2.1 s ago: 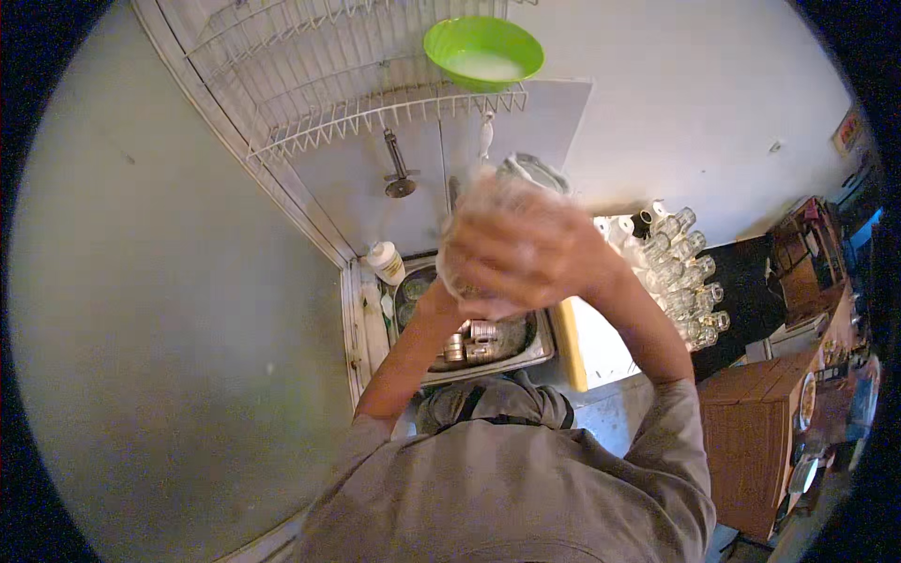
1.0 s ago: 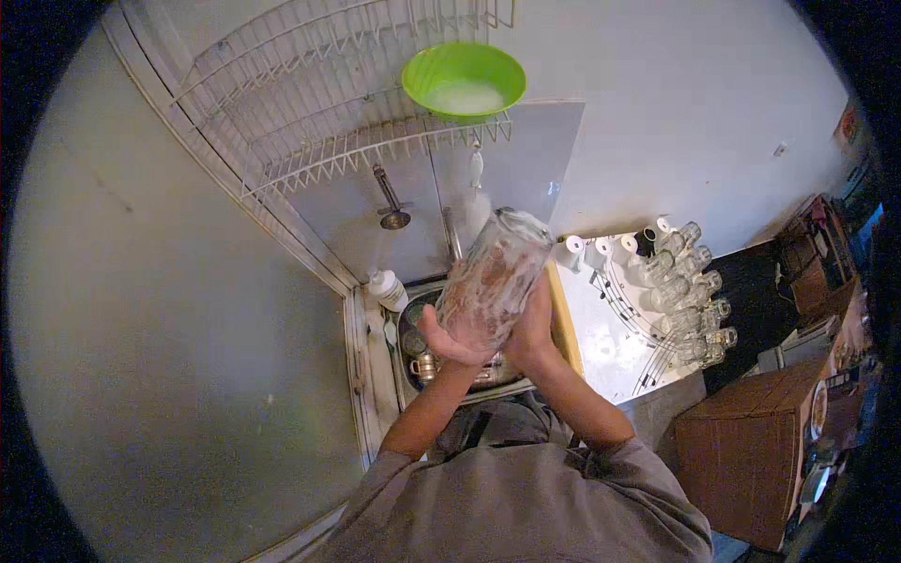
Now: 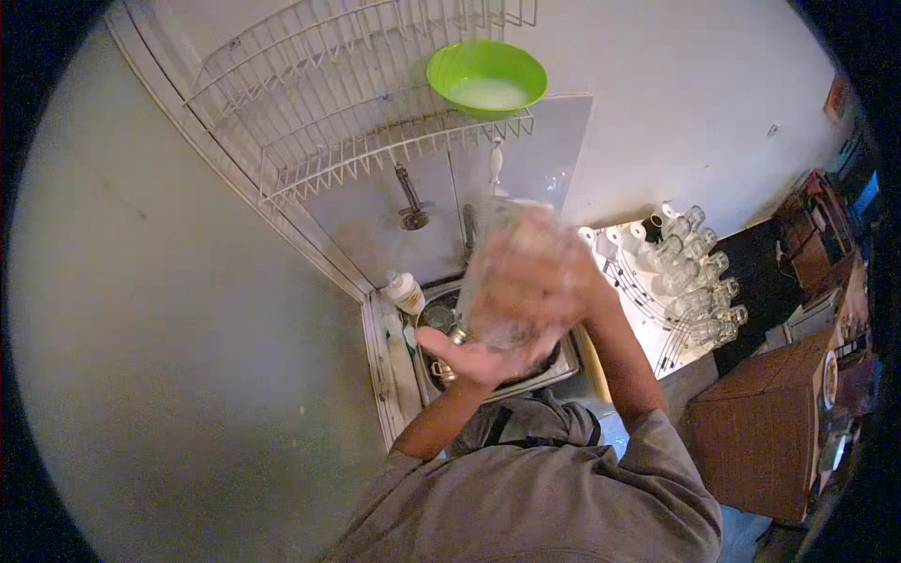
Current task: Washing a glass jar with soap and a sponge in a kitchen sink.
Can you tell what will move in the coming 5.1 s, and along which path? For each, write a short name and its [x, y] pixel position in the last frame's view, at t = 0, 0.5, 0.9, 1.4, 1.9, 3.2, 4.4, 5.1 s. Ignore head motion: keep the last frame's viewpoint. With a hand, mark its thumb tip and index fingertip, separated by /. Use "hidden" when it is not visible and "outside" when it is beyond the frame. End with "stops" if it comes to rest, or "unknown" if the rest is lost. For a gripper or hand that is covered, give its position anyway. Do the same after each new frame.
clear glass jar: [504, 279] [522, 267] [533, 295] [521, 285] [537, 281] [522, 306] [541, 314] [531, 315]
left hand: [410, 333]/[519, 238] [466, 263]/[505, 244] [504, 277]/[532, 279] [511, 299]/[519, 281] [566, 317]/[543, 266] [521, 315]/[504, 265] [534, 311]/[521, 274] [531, 318]/[516, 279]
right hand: [519, 358]/[494, 289] [564, 259]/[516, 239] [523, 305]/[541, 254] [524, 344]/[511, 313] [629, 222]/[608, 206] [509, 359]/[497, 328] [541, 350]/[537, 325] [514, 359]/[517, 333]

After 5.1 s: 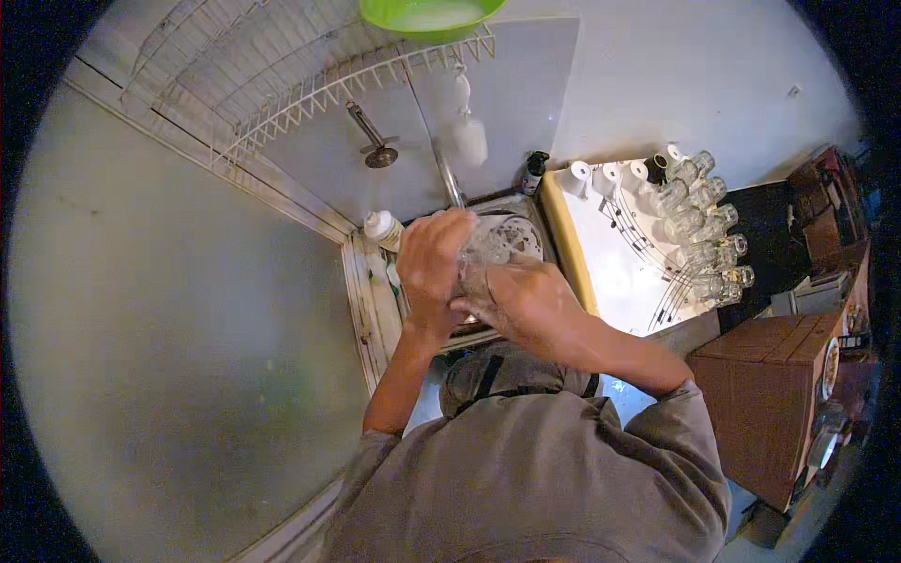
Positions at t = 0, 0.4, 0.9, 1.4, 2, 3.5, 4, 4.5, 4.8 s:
clear glass jar: [493, 265] [479, 272] [502, 273] [541, 259] [581, 245] [512, 243] [515, 235] [530, 242] [540, 244]
soapy yellow sponge: hidden [515, 290] [519, 280] hidden hidden [524, 226] hidden hidden hidden
left hand: [495, 268]/[474, 223] [483, 281]/[466, 224] [504, 293]/[501, 230] [545, 284]/[541, 220] [604, 264]/[563, 210] [516, 287]/[491, 211] [547, 264]/[495, 194] [567, 257]/[500, 197] [582, 263]/[528, 198]
right hand: [476, 313]/[479, 284] [506, 302]/[491, 272] [514, 293]/[507, 272] [539, 260]/[527, 251] [576, 235]/[571, 225] [526, 244]/[504, 235] [523, 237]/[503, 228] [527, 242]/[515, 232] [527, 240]/[516, 225]

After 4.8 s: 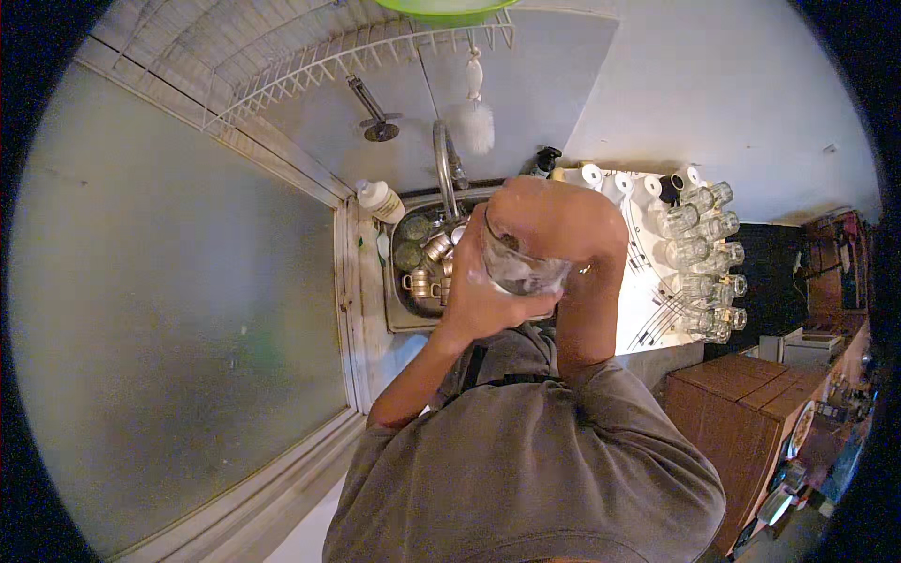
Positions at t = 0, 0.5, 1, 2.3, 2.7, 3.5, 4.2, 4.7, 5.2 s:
clear glass jar: [521, 260] [498, 262] [465, 254] [447, 275] [448, 269] [461, 265] [472, 295] [472, 311] [468, 286]
soapy yellow sponge: hidden hidden hidden [487, 303] hidden hidden [505, 267] [509, 292] [497, 259]
left hand: [562, 289]/[519, 208] [531, 287]/[495, 204] [483, 287]/[461, 206] [490, 296]/[417, 228] [493, 293]/[476, 244] [503, 278]/[469, 224] [481, 290]/[494, 262] [484, 297]/[497, 273] [451, 248]/[482, 242]
right hand: [509, 253]/[502, 233] [497, 257]/[480, 232] [471, 245]/[447, 233] [509, 336]/[514, 300] [501, 226]/[473, 222] [513, 237]/[486, 240] [487, 246]/[494, 265] [472, 297]/[462, 302] [467, 236]/[469, 241]

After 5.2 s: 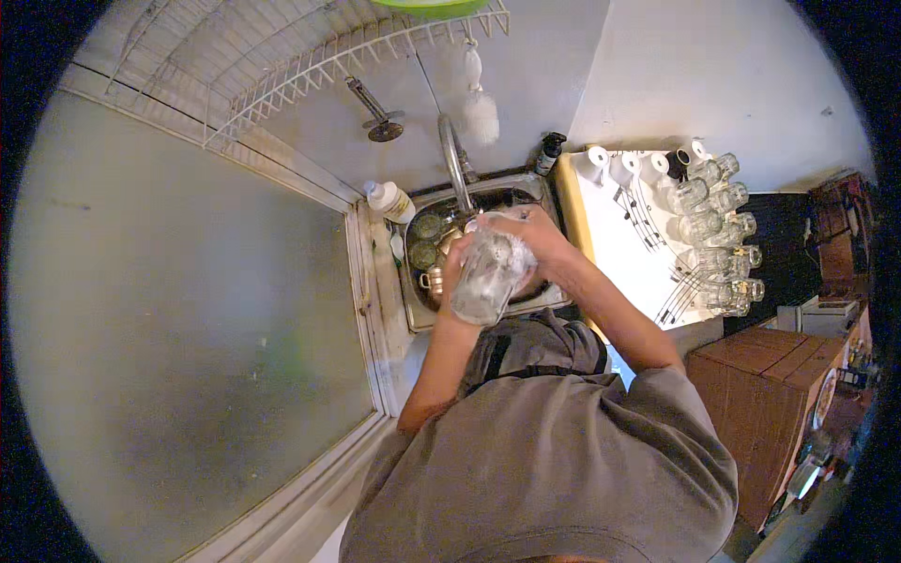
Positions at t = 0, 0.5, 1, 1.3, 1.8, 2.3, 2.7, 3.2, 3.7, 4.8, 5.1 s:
clear glass jar: [489, 276] [493, 263] [498, 267] [509, 266] [507, 272] [495, 280] [487, 275] [486, 261] [492, 265] [490, 265] [488, 259]
soapy yellow sponge: [517, 246] [524, 261] [538, 245] [529, 213] [523, 260] [541, 276] [550, 284] stops
left hand: [469, 239]/[499, 231] [476, 248]/[501, 248] [463, 262]/[492, 246] [470, 267]/[502, 237] [467, 265]/[500, 254] [470, 281]/[491, 268] [485, 288]/[491, 273] [465, 275]/[481, 268] [468, 270]/[489, 260] [497, 272]/[500, 256] [482, 256]/[495, 247]
right hand: [484, 225]/[486, 231] [516, 234]/[502, 238] [541, 228]/[522, 236] [533, 239]/[516, 209] [536, 322]/[518, 290] [558, 286]/[556, 270] [535, 254]/[536, 231] [473, 188]/[465, 167] [507, 252]/[506, 246] [468, 268]/[483, 244] [469, 273]/[481, 236]

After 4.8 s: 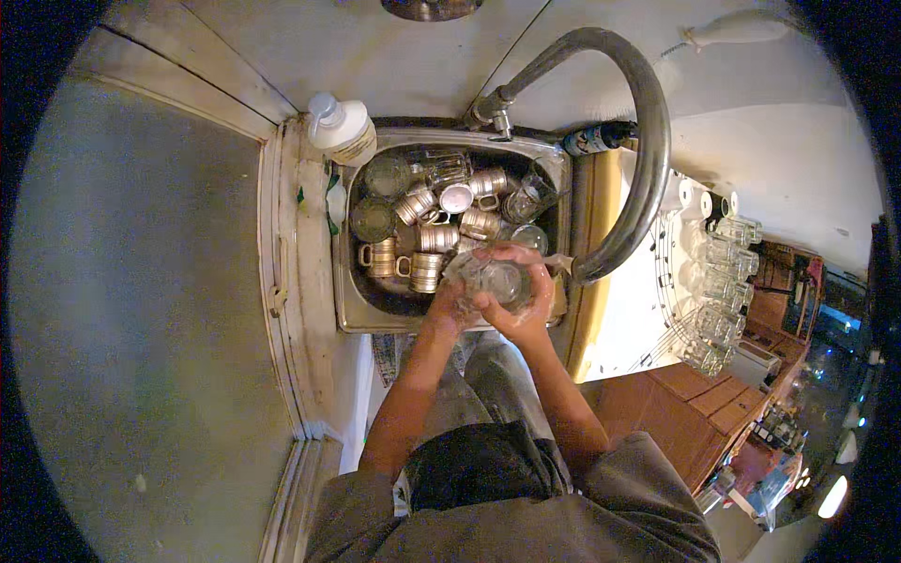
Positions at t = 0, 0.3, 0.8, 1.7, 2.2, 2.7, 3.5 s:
clear glass jar: [493, 281] [498, 277] [507, 274] [528, 263] [533, 251] [526, 258] [496, 256]
left hand: [493, 286]/[496, 257] [489, 270]/[496, 245] [467, 268]/[504, 228] [470, 227]/[504, 220] [513, 255]/[526, 248] [460, 236]/[499, 232] [451, 212]/[512, 220]
right hand: [474, 297]/[500, 256] [474, 304]/[501, 243] [474, 299]/[504, 240] [498, 303]/[520, 244] [570, 241]/[569, 225] [531, 278]/[504, 236] [534, 244]/[515, 225]

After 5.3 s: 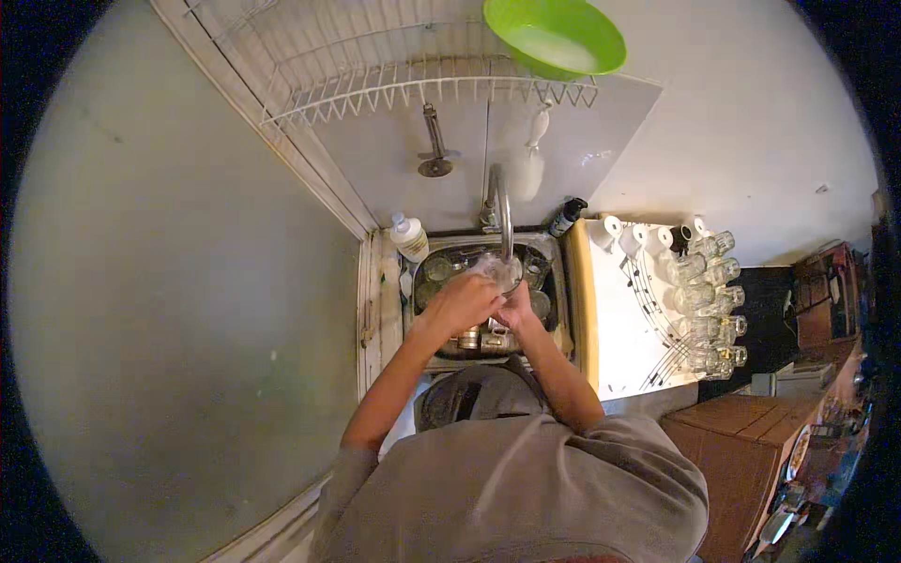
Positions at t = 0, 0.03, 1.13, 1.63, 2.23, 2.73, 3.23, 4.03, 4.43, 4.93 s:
clear glass jar: [498, 273] [499, 273] [496, 299] [488, 294] [501, 291] [496, 288] stops
left hand: [501, 304]/[502, 291] [504, 303]/[503, 291] [535, 266]/[511, 289] [540, 287]/[502, 295] [544, 279]/[515, 276] [540, 278]/[512, 285] [519, 316]/[501, 298] [522, 317]/[504, 298] [516, 319]/[499, 304] [516, 317]/[498, 306]
right hand: [510, 265]/[490, 264] [510, 265]/[491, 263] [501, 293]/[487, 289] [467, 309]/[477, 288] [517, 289]/[491, 283] [510, 285]/[490, 282] [513, 270]/[483, 266] [515, 278]/[488, 270] stops

